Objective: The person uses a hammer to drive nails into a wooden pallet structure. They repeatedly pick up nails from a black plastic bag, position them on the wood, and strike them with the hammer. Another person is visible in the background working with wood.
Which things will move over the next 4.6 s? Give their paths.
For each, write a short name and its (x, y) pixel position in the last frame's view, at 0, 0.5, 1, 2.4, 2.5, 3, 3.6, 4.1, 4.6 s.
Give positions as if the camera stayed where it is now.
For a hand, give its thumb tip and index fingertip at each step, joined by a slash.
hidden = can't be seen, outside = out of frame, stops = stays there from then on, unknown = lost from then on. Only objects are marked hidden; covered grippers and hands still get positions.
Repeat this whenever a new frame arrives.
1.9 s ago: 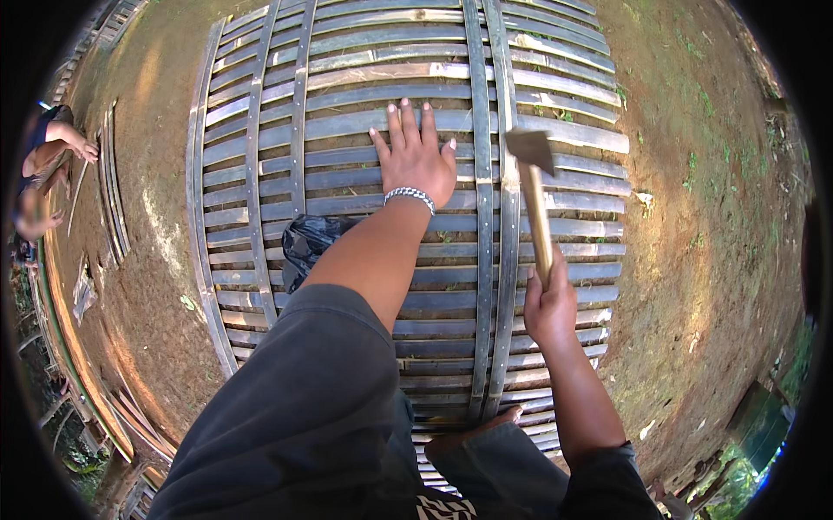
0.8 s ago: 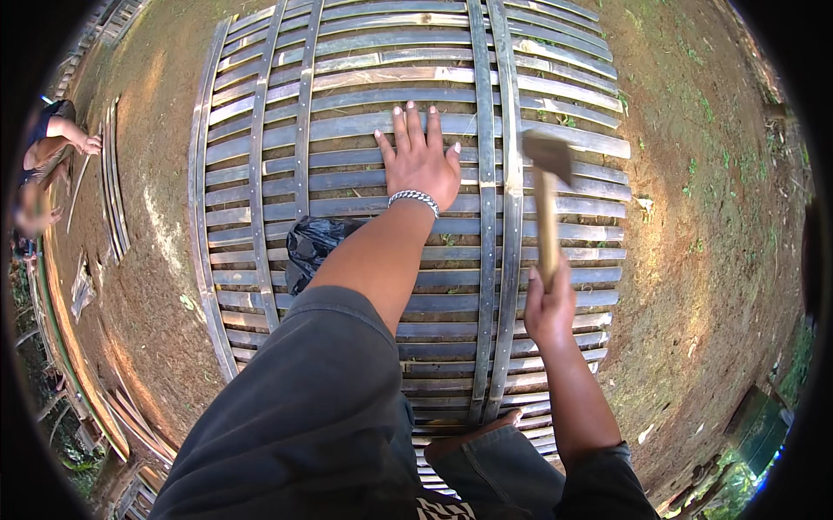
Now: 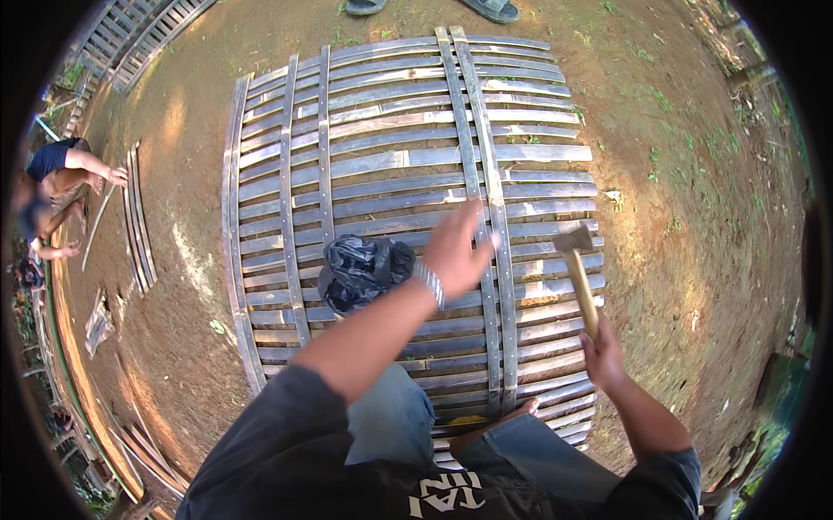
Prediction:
wooden-handled hatchet: (581, 277) (590, 332) (566, 344) (557, 349) (559, 344) (527, 267) (513, 285) (562, 271) (549, 276)
small metal nail: hidden hidden hidden hidden hidden (489, 339) (490, 359) (500, 348) (495, 353)
left hand: (487, 244)/(476, 209) (348, 255)/(345, 246) (360, 273)/(361, 266) (340, 258)/(337, 252) (325, 263)/(323, 255) (483, 326)/(481, 315) (486, 363)/(486, 353) (488, 356)/(487, 333) (486, 362)/(485, 338)
right hand: (585, 339)/(596, 310) (580, 388)/(596, 363) (564, 398)/(576, 371) (556, 401)/(564, 377) (559, 402)/(566, 379) (499, 359)/(501, 330) (494, 362)/(500, 334) (515, 359)/(525, 325) (501, 374)/(511, 336)

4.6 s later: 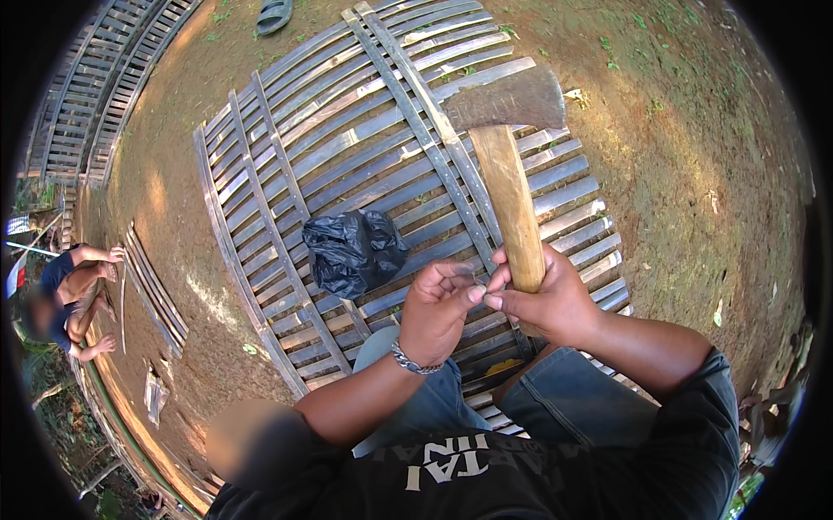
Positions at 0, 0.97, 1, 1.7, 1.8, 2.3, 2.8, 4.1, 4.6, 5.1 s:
wooden-handled hatchet: (506, 186) (535, 197) (533, 197) (500, 173) (492, 171) (476, 142) (460, 136) (472, 134) (465, 117) (478, 149)
small metal nail: (479, 282) (426, 169) (423, 157) (419, 136) (419, 138) (421, 137) (423, 134) (428, 133) (425, 132) (433, 141)
left hand: (473, 294)/(465, 271) (433, 177)/(427, 178) (428, 164)/(423, 165) (419, 139)/(415, 141) (420, 139)/(415, 142) (420, 138)/(417, 140) (420, 137)/(420, 137) (423, 138)/(422, 138) (420, 137)/(419, 138) (378, 111)/(350, 102)
right hand: (490, 302)/(491, 261) (517, 265)/(520, 242) (519, 265)/(523, 243) (511, 223)/(506, 210) (510, 214)/(505, 199) (519, 178)/(506, 154) (509, 166)/(494, 139) (507, 168)/(494, 141) (504, 159)/(493, 131) (513, 181)/(503, 154)

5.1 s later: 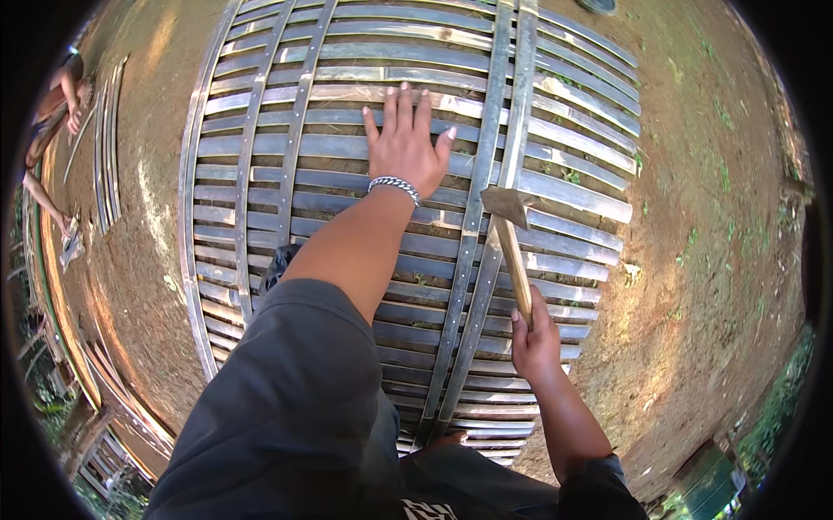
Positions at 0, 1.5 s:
wooden-handled hatchet: (512, 252) (560, 244)
right hand: (518, 311)/(530, 279) (525, 300)/(547, 271)

